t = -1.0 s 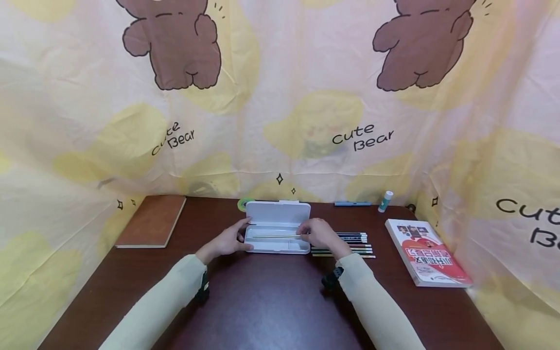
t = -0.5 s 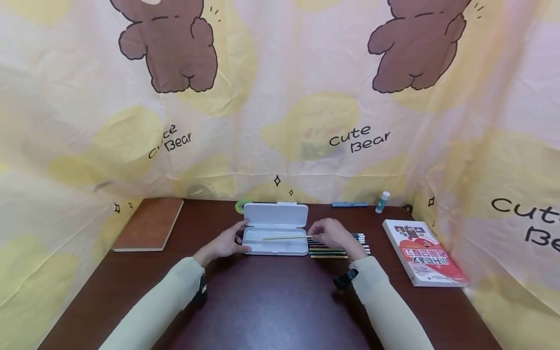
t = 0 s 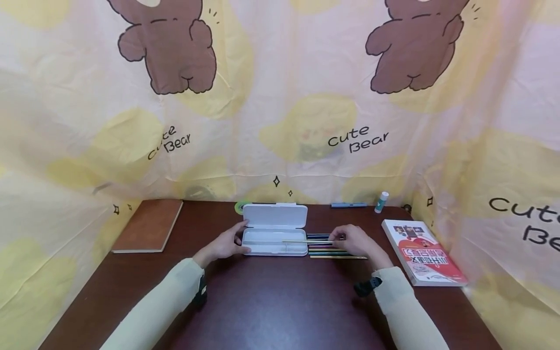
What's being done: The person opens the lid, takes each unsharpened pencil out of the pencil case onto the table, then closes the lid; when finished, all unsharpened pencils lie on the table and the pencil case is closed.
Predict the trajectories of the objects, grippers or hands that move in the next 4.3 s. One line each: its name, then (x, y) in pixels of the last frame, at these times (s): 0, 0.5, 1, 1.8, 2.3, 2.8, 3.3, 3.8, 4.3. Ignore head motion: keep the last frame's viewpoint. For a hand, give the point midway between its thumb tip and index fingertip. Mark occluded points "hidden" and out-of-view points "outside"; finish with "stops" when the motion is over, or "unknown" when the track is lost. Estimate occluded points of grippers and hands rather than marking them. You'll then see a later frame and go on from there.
yellow unsharpened pencil: (311, 242) (330, 248) (340, 257) stops
right hand: (337, 243) (354, 249) (365, 259) (365, 260) (348, 242) (328, 228) (314, 214) (311, 214) (310, 226)

